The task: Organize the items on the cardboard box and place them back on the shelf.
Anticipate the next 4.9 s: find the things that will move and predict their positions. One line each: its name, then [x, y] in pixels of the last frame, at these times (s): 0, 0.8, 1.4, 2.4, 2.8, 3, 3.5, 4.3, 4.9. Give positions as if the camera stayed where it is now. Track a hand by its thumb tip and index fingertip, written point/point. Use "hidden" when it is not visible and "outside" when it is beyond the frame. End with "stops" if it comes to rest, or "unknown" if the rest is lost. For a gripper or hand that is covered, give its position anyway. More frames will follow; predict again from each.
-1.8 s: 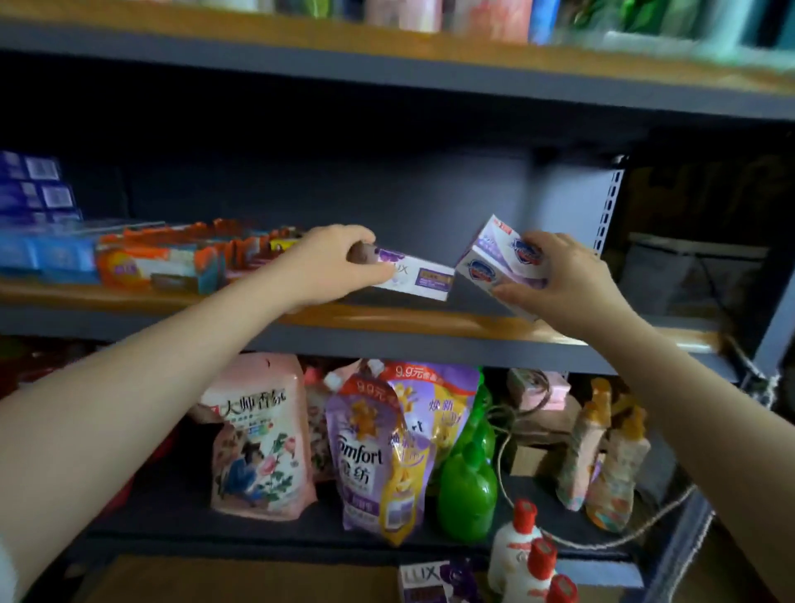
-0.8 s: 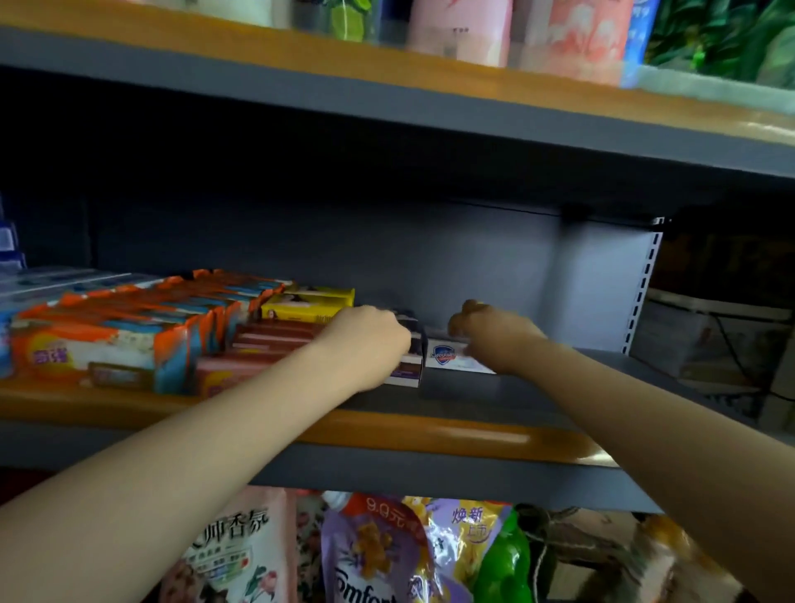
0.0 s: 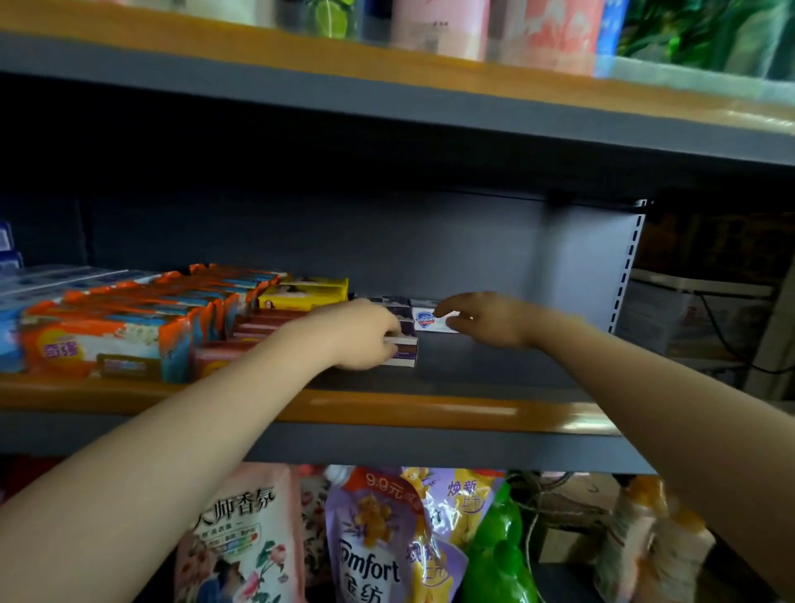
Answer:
purple and white LUX soap box: outside outside outside [410, 512] [417, 339] [413, 346] [398, 369] [386, 369] [363, 363]
white and lilac Safeguard soap box: hidden outside outside [528, 396] [486, 334] [478, 356] [465, 348] [447, 329] [446, 331]
left hand: [400, 342]/[402, 332] outside outside [399, 585]/[376, 452] [405, 322]/[375, 277] [410, 327]/[389, 291] [402, 351]/[421, 329] [385, 336]/[396, 342] outside
right hand: [445, 316]/[430, 307] outside outside [534, 453]/[544, 353] [465, 336]/[467, 298] [453, 367]/[449, 324] [455, 351]/[465, 321] [467, 330]/[452, 309] outside

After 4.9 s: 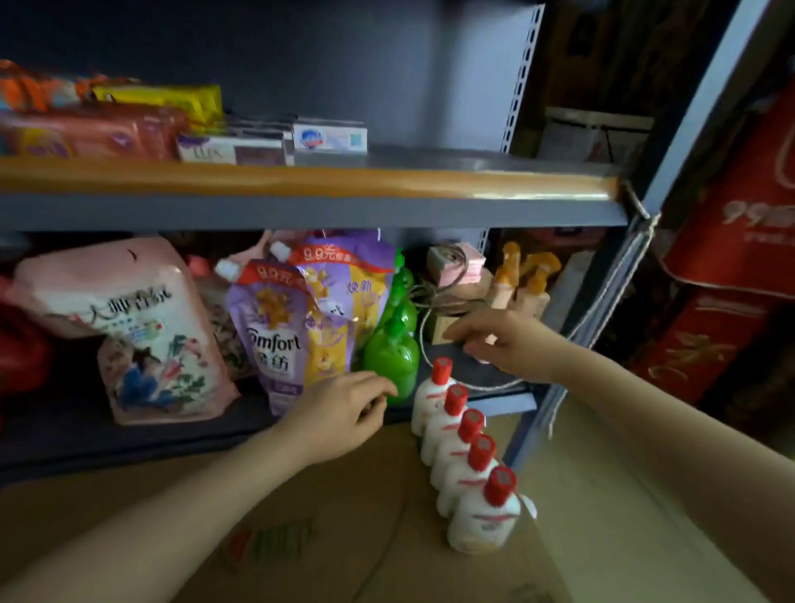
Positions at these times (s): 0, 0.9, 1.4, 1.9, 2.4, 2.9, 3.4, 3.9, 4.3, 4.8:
white lotion bottle with red cap: [432, 398] [440, 380] [520, 347] [519, 72] [449, 125] [436, 124] [429, 119] [422, 114] hidden hidden
white lotion bottle with red cap: [443, 426] [450, 423] [451, 398] [408, 113] [367, 88] [374, 69] [424, 96] [442, 120] [441, 113] [441, 113]
left hand: [390, 400]/[398, 396] [453, 425]/[449, 397] [458, 404]/[457, 378] [434, 132]/[403, 86] [388, 81]/[371, 44] [394, 65]/[374, 21] [415, 85]/[408, 49] [400, 182]/[378, 166] [399, 184]/[378, 165] [409, 395]/[407, 384]
right hand: [465, 343]/[448, 334] [437, 384]/[434, 375] [556, 300]/[529, 306] outside/[534, 8] [430, 127]/[440, 107] [429, 126]/[436, 102] [422, 124]/[424, 92] [441, 134]/[445, 110] [496, 89]/[501, 69] [473, 415]/[466, 398]

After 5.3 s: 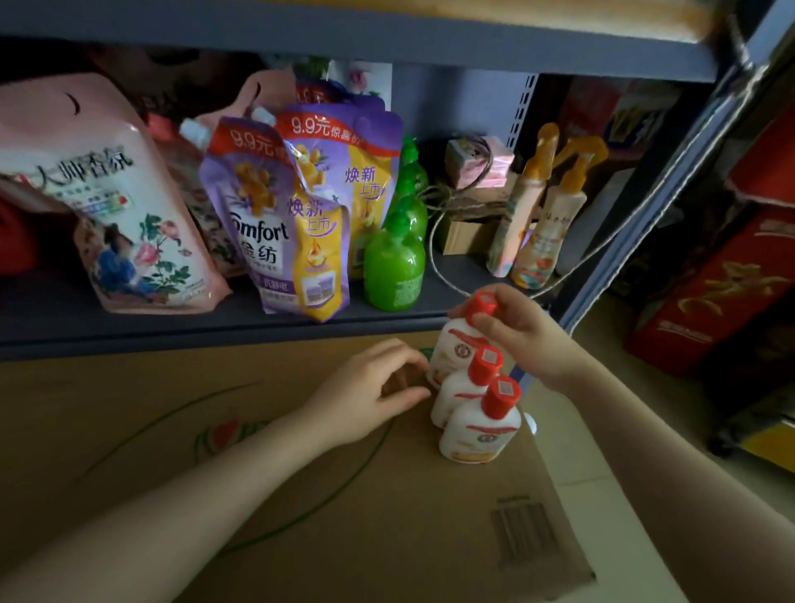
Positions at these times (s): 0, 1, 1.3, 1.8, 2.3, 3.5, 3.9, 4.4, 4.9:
white lotion bottle with red cap: [461, 342] [481, 330] [537, 198] outside outside outside stops
white lotion bottle with red cap: [465, 390] [392, 335] [351, 180] outside outside outside outside outside outside
left hand: [431, 389]/[429, 370] [398, 366]/[395, 320] [369, 224]/[359, 191] outside outside [450, 6]/outside [445, 14]/outside [430, 126]/[449, 88] [409, 283]/[423, 265]
right hand: [476, 320]/[466, 309] [471, 335]/[482, 295] [518, 200]/[549, 138] outside outside outside outside [537, 248]/[531, 227] [461, 438]/[464, 401]

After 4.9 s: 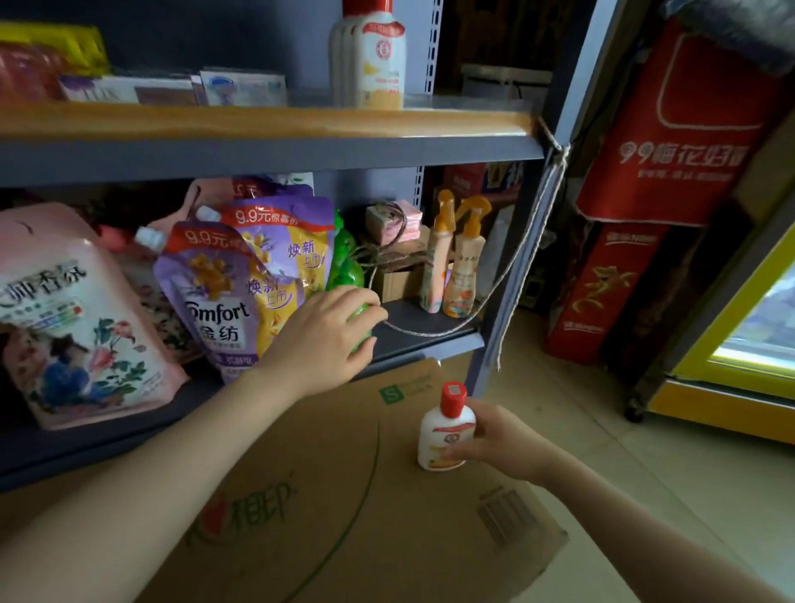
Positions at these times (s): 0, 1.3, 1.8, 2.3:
white lotion bottle with red cap: [446, 434] [389, 60] [384, 59] [384, 38]
left hand: [372, 332]/[379, 315] [326, 190]/[319, 102] [294, 194]/[249, 92] [275, 172]/[228, 89]
right hand: [440, 453]/[435, 421] [387, 70]/[392, 52] [356, 78]/[404, 36] [332, 109]/[354, 50]

